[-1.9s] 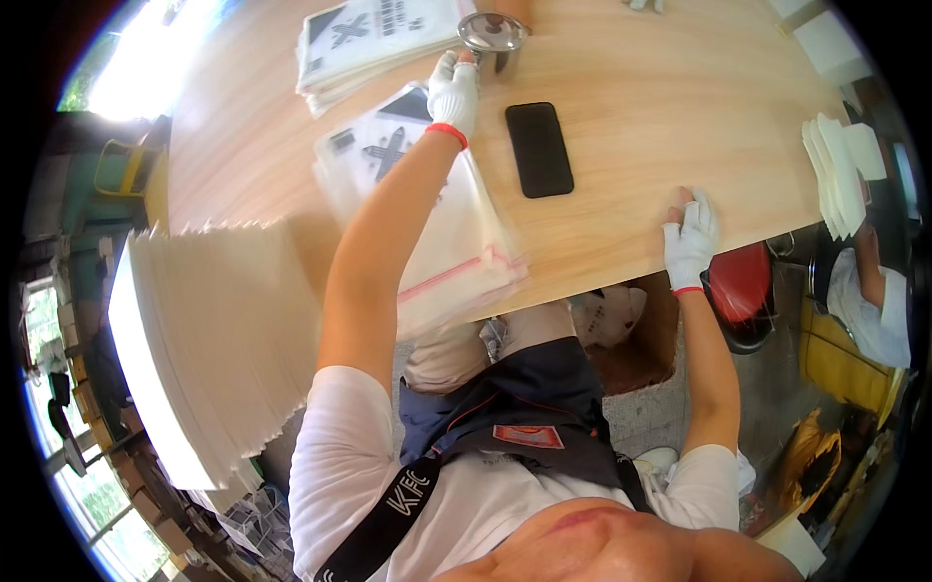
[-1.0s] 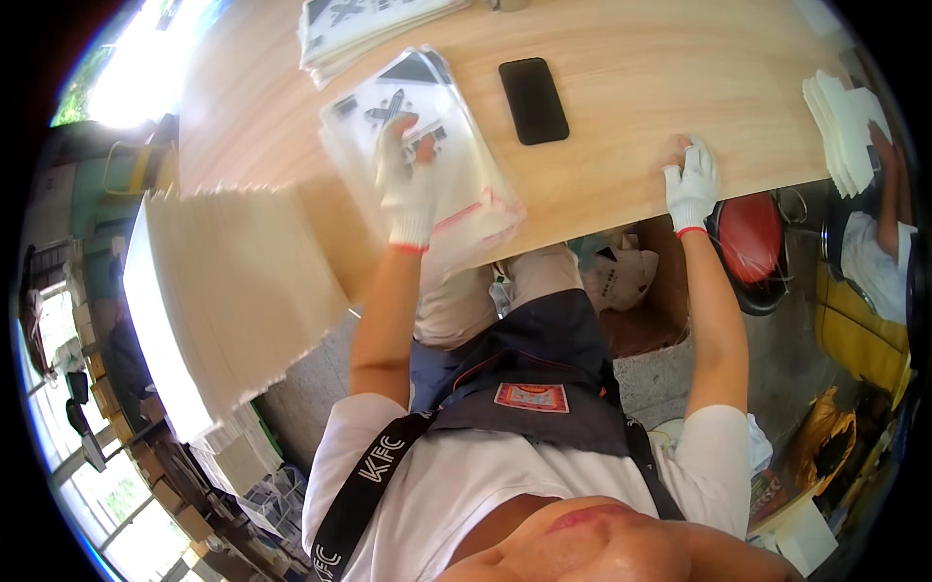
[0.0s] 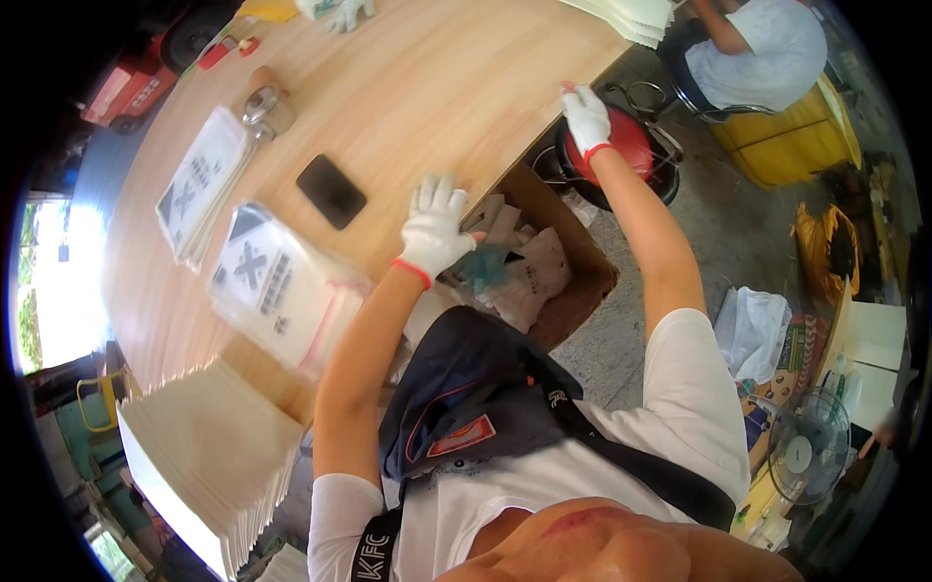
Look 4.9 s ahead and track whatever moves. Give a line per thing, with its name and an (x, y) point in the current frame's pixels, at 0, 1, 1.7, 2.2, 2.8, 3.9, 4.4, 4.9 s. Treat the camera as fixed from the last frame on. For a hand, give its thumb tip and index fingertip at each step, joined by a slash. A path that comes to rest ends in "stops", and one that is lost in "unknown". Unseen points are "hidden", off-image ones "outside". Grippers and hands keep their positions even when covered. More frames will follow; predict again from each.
fanned stack of cream paper: (626, 15) (612, 7) (610, 7) (587, 11) (504, 62) (459, 101) stops
left hand: (478, 233)/(465, 192) (507, 179)/(514, 141) (508, 178)/(516, 139) (508, 178)/(510, 147) (513, 254)/(513, 227) (405, 437)/(403, 426) (413, 430)/(409, 418) (409, 416)/(406, 404)
right hand: (565, 93)/(563, 88) (639, 50)/(642, 48) (614, 44)/(607, 45) (592, 53)/(598, 44) (532, 129)/(539, 113) (586, 353)/(589, 353) (583, 346)/(583, 348) (530, 254)/(528, 257)

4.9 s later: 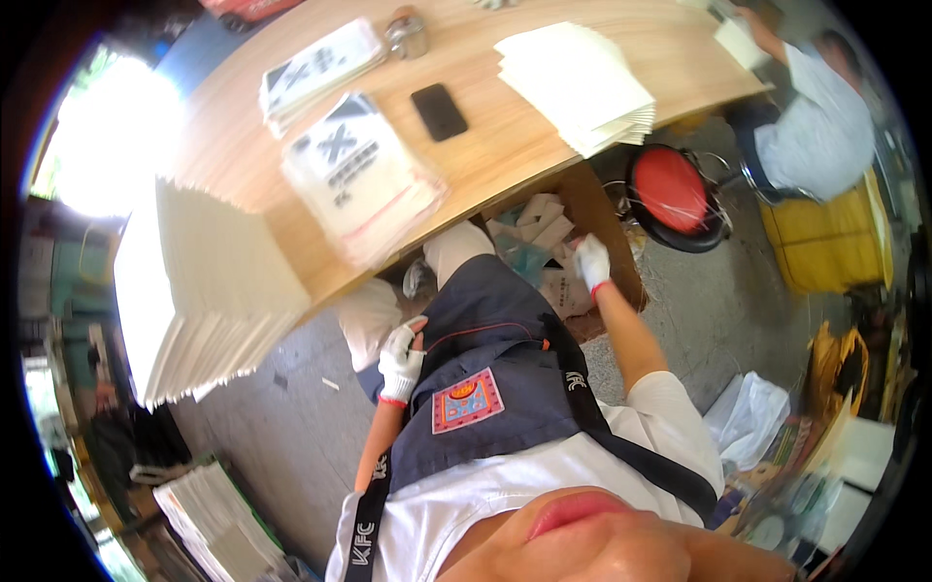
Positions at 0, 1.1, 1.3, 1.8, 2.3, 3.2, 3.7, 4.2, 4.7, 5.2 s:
cream paper sheet: hidden (580, 88) (470, 181) (444, 232) (438, 227) (391, 223) (399, 240) (359, 202) (361, 198) (357, 210)
clear plastic bag: hidden (357, 172) (347, 168) (350, 164) (342, 170) (312, 181) (373, 199) (364, 207) (366, 203) (362, 216)
left hand: (420, 336)/(423, 322) (357, 221)/(354, 212) (353, 218)/(347, 202) (341, 218)/(344, 208) (331, 219)/(335, 210) (365, 224)/(357, 212) (416, 278)/(418, 266) (388, 278)/(399, 278) (367, 287)/(376, 283) (356, 300)/(353, 285)
right hand: (582, 248)/(579, 250) (624, 126)/(619, 119) (557, 175)/(541, 166) (506, 234)/(498, 222) (504, 234)/(497, 221) (458, 247)/(453, 233) (445, 276)/(437, 276) (413, 261)/(403, 262) (385, 283)/(386, 276) (559, 259)/(560, 245)

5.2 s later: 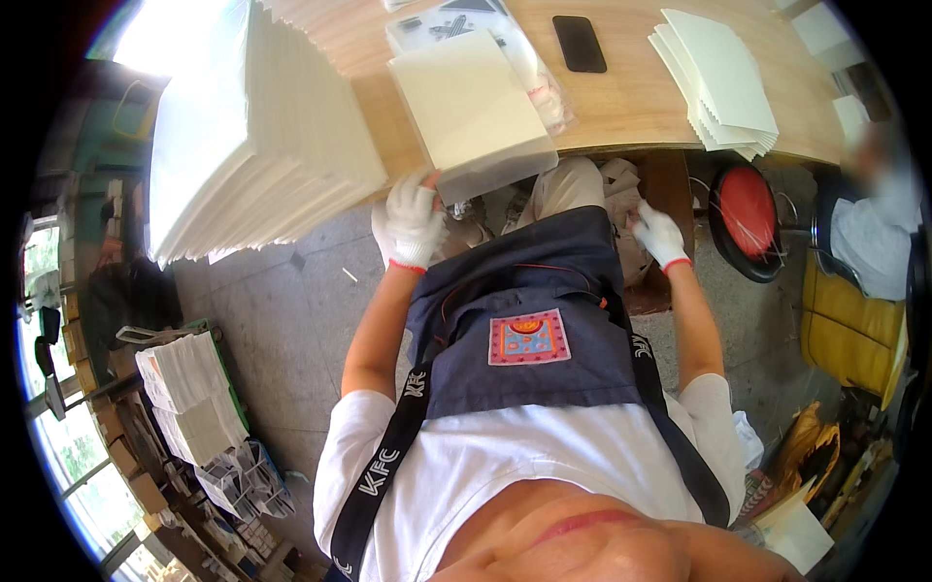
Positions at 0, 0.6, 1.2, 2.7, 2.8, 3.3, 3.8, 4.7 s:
cream paper sheet: (469, 103) (462, 125) (360, 84) (193, 116) stops
clear plastic bag: (472, 112) (462, 125) (360, 84) (193, 116) stops
cream paper sheet: hidden hidden hidden (727, 73) (723, 74) (717, 103) (575, 167) (538, 149)
clear plastic bag: hidden hidden hidden hidden hidden (477, 69) (467, 60) (456, 59)
left hand: (433, 195)/(436, 179) (422, 186)/(417, 189) (287, 207)/(281, 201) (477, 229)/(476, 213) (485, 206)/(488, 191) (465, 121)/(463, 107) (452, 112)/(458, 97) (451, 138)/(447, 114)
right hand: (638, 228)/(642, 216) (546, 156)/(554, 157) (486, 116)/(472, 131) (725, 116)/(712, 123) (721, 112)/(715, 122) (734, 151)/(728, 149) (657, 182)/(639, 169) (596, 194)/(589, 184)

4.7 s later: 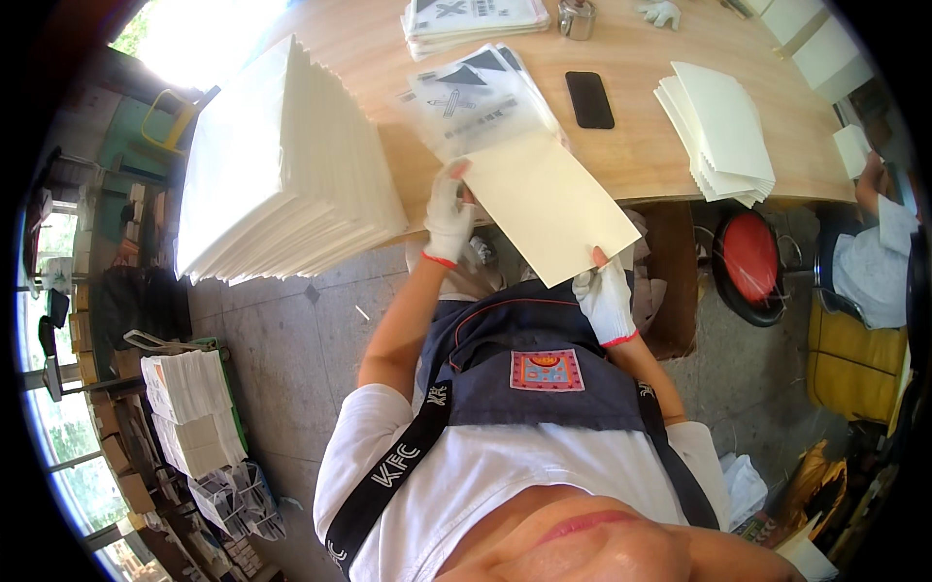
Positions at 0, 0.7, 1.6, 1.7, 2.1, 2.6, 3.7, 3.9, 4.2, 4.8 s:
fanned stack of cream paper: (718, 129) (718, 129) (717, 140) (704, 129) (714, 134) (699, 139) stops
cream paper sheet: (546, 205) (495, 150) (508, 143) (508, 143) (508, 143) (508, 143) (486, 158) (491, 163) (489, 155) (486, 177)
clear plastic bag: (475, 116) (496, 158) (512, 148) (512, 148) (512, 148) (512, 148) (489, 166) (492, 171) (491, 163) (486, 177)
left hand: (468, 192)/(464, 169) (515, 243)/(522, 235) (649, 153)/(649, 153) (655, 152)/(656, 151) (674, 163)/(674, 160) (624, 232)/(627, 217) (461, 236)/(466, 242) (451, 241)/(451, 238) (468, 238)/(472, 227) (448, 230)/(448, 236)
right hand: (600, 247)/(594, 237) (546, 211)/(530, 203) (758, 155)/(746, 154) (752, 152)/(739, 151) (751, 157)/(736, 162) (782, 186)/(770, 184) (598, 217)/(594, 222) (666, 285)/(671, 285) (571, 228)/(562, 206) (562, 208)/(559, 223)

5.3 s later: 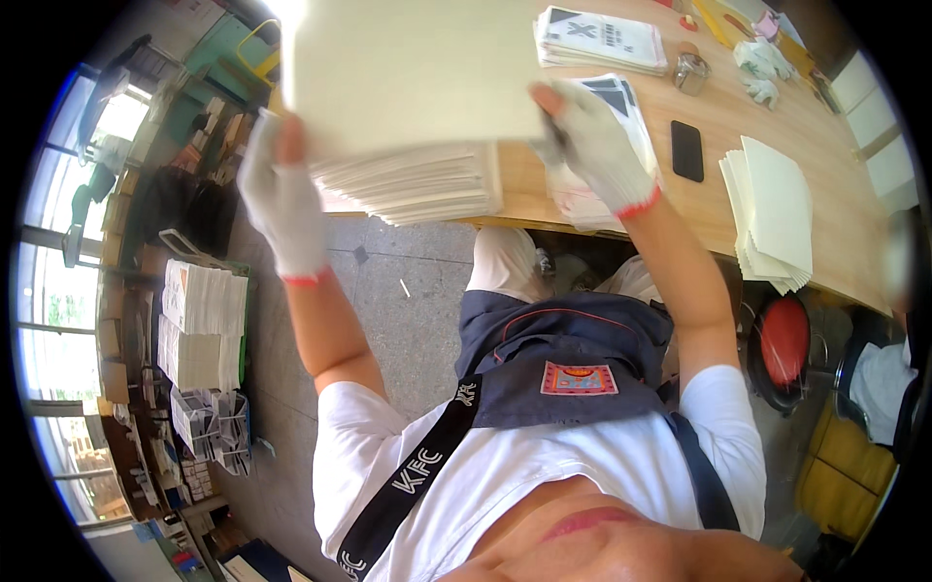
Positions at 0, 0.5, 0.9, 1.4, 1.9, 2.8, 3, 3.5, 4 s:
cream paper sheet: (415, 65) (385, 72) stops
clear plastic bag: (415, 65) (385, 72) stops
cream paper sheet: hidden hidden (782, 213) (769, 229) (667, 253) (627, 278) (626, 275) (638, 244) (628, 250)
clear plastic bag: hidden hidden hidden (610, 152) (597, 138) (605, 145) (602, 144) (600, 135) (579, 151)
left hand: (299, 124)/(314, 128) (302, 187)/(309, 170) (467, 260)/(473, 248) (580, 194)/(586, 184) (570, 179)/(577, 171) (576, 185)/(585, 177) (572, 179)/(582, 174) (559, 174)/(571, 166) (575, 215)/(586, 207)
right hand: (542, 96)/(533, 121) (592, 145)/(580, 164) (768, 259)/(756, 261) (771, 276)/(764, 275) (728, 298)/(714, 276) (684, 314)/(665, 301) (682, 309)/(667, 293) (671, 300)/(666, 286) (658, 306)/(650, 299)

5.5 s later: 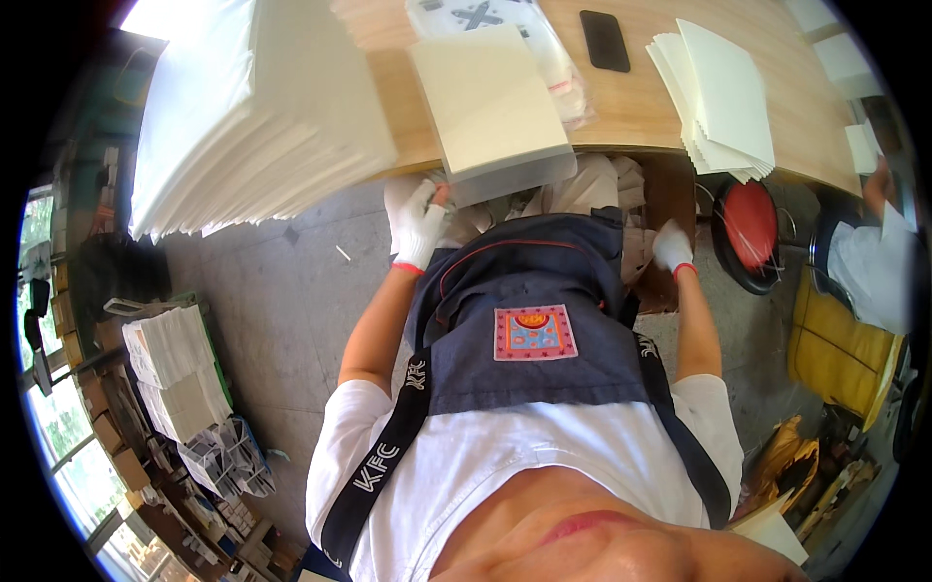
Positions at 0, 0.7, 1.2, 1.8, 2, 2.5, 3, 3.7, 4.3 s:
cream paper sheet: (489, 99) (474, 118) (414, 74) (189, 91) stops
clear plastic bag: (492, 109) (474, 118) (414, 74) (189, 91) stops
cream paper sheet: hidden hidden hidden hidden hidden (722, 89) (733, 78) (561, 153) (550, 158)
clear plastic bag: hidden hidden hidden hidden hidden (495, 60) (492, 60) (483, 46) (470, 64)
left hand: (447, 197)/(448, 193) (433, 182)/(432, 186) (349, 190)/(334, 183) (162, 234)/(170, 209) (237, 248)/(241, 230) (439, 188)/(445, 178) (475, 102)/(477, 83) (444, 96)/(454, 90) (476, 127)/(494, 114)
right hand: (665, 227)/(668, 228) (553, 157)/(558, 165) (522, 126)/(517, 133) (418, 6)/(417, 41) (595, 74)/(576, 87) (714, 136)/(704, 130) (761, 137)/(755, 131) (620, 205)/(617, 189) (614, 217)/(602, 203)

